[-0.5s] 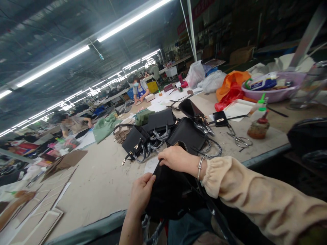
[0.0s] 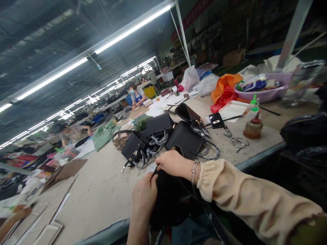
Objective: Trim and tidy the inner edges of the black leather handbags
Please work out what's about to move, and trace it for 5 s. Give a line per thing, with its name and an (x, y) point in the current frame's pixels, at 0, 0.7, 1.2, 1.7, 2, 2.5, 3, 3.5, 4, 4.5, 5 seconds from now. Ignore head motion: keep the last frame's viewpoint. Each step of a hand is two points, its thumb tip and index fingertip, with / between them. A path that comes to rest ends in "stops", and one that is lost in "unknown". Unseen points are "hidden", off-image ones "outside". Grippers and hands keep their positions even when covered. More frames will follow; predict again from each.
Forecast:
black leather handbag: (173, 196) (172, 194) (172, 194) (172, 194) (173, 195) (175, 196) (176, 196) (176, 197) (179, 197) (180, 195) (181, 194)
left hand: (154, 177)/(156, 176) (154, 175)/(156, 182) (155, 175)/(157, 181) (154, 175)/(156, 182) (155, 175)/(157, 179) (155, 169)/(157, 173) (157, 170)/(158, 173) (157, 169)/(159, 168) (159, 164)/(160, 165) (158, 164)/(159, 165) (160, 164)/(160, 168)
right hand: (158, 167)/(160, 166) (163, 163)/(162, 160) (163, 162)/(163, 160) (162, 162)/(163, 161) (161, 162)/(163, 161) (162, 164)/(161, 159) (164, 161)/(165, 158) (163, 160)/(165, 159) (163, 160)/(165, 158) (167, 157)/(168, 156) (167, 156)/(168, 156)

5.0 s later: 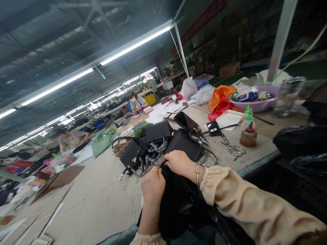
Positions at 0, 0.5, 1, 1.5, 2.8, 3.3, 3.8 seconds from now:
black leather handbag: (179, 203) (175, 197) (171, 195) (168, 201) (173, 200) (169, 193) (169, 202)
left hand: (158, 171)/(159, 175) (155, 169)/(156, 172) (157, 169)/(158, 171) (138, 186)/(148, 192) (144, 199)/(149, 210) (153, 216)/(152, 199) (164, 219)/(162, 223)
right hand: (166, 163)/(167, 163) (174, 160)/(171, 144) (196, 221)/(181, 187) (195, 208)/(183, 180) (190, 187)/(178, 175) (190, 181)/(177, 173) (178, 185)/(173, 178)

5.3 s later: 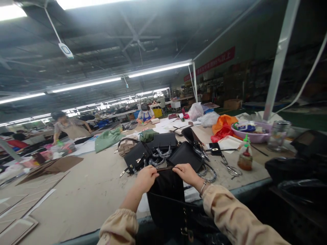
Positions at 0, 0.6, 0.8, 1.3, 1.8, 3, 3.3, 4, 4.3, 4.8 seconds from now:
black leather handbag: (167, 199) (169, 191) (169, 187) (168, 185) stops
right hand: (173, 168)/(175, 174) (174, 174)/(172, 166) (171, 171)/(169, 166) (170, 169)/(168, 168) (170, 168)/(171, 170) (172, 168)/(169, 166) (171, 166)/(172, 169) (168, 170)/(167, 168) (166, 169)/(165, 170) (167, 169)/(166, 170)

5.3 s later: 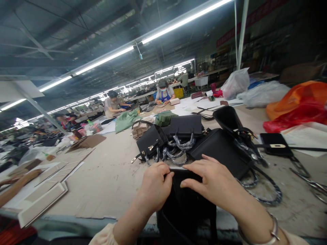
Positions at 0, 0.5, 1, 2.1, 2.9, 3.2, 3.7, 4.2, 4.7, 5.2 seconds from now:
black leather handbag: (186, 206) (182, 204) (179, 205) (179, 209) (189, 206) (188, 206) (188, 208) (185, 209) (187, 235) outside
left hand: (171, 173)/(170, 181) (168, 175)/(165, 184) (163, 171)/(162, 179) (165, 179)/(163, 181) (169, 167)/(168, 176) (168, 167)/(168, 175) (169, 168)/(168, 175) (180, 216)/(158, 174) (144, 209)/(150, 167) (166, 205)/(166, 197)
right hand: (183, 180)/(183, 171) (183, 170)/(187, 178) (182, 172)/(186, 178) (179, 173)/(181, 180) (189, 170)/(191, 176) (189, 170)/(188, 175) (181, 171)/(183, 177) (181, 171)/(183, 178) (179, 182)/(186, 188) (181, 198)/(192, 210)

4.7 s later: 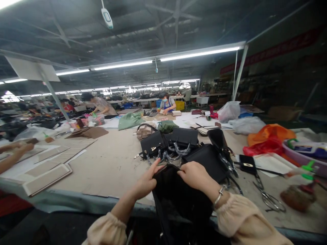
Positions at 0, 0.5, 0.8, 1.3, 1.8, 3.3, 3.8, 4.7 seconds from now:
black leather handbag: (181, 201) (180, 218) (181, 216) (183, 213) (184, 212) (179, 214) (181, 214) (181, 210)
left hand: (156, 183)/(162, 159) (171, 183)/(171, 178) (171, 174)/(170, 176) (170, 171)/(170, 174) (171, 171)/(170, 174) (169, 172)/(168, 174) (169, 171)/(168, 174) (169, 183)/(165, 166)
right hand: (179, 172)/(184, 177) (181, 179)/(186, 188) (181, 178)/(187, 187) (180, 178)/(188, 188) (177, 173)/(183, 179) (175, 172)/(180, 178) (174, 174)/(178, 176) (174, 169)/(176, 173)

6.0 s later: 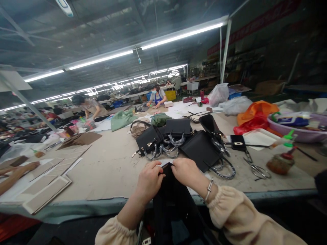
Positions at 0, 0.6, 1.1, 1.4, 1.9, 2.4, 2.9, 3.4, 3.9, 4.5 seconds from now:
left hand: (162, 174)/(163, 174) (163, 173)/(164, 173) (163, 171)/(164, 174) (162, 170)/(162, 174) (163, 170)/(162, 175) (163, 170)/(162, 175) (165, 169)/(169, 170) (165, 168)/(166, 170) (165, 167)/(165, 169) (165, 165)/(166, 168)
right hand: (174, 165)/(175, 169) (173, 165)/(175, 169) (173, 166)/(175, 169) (171, 166)/(175, 168) (171, 165)/(174, 168) (171, 166)/(172, 165) (175, 166)/(171, 163) (172, 165)/(173, 167) stops

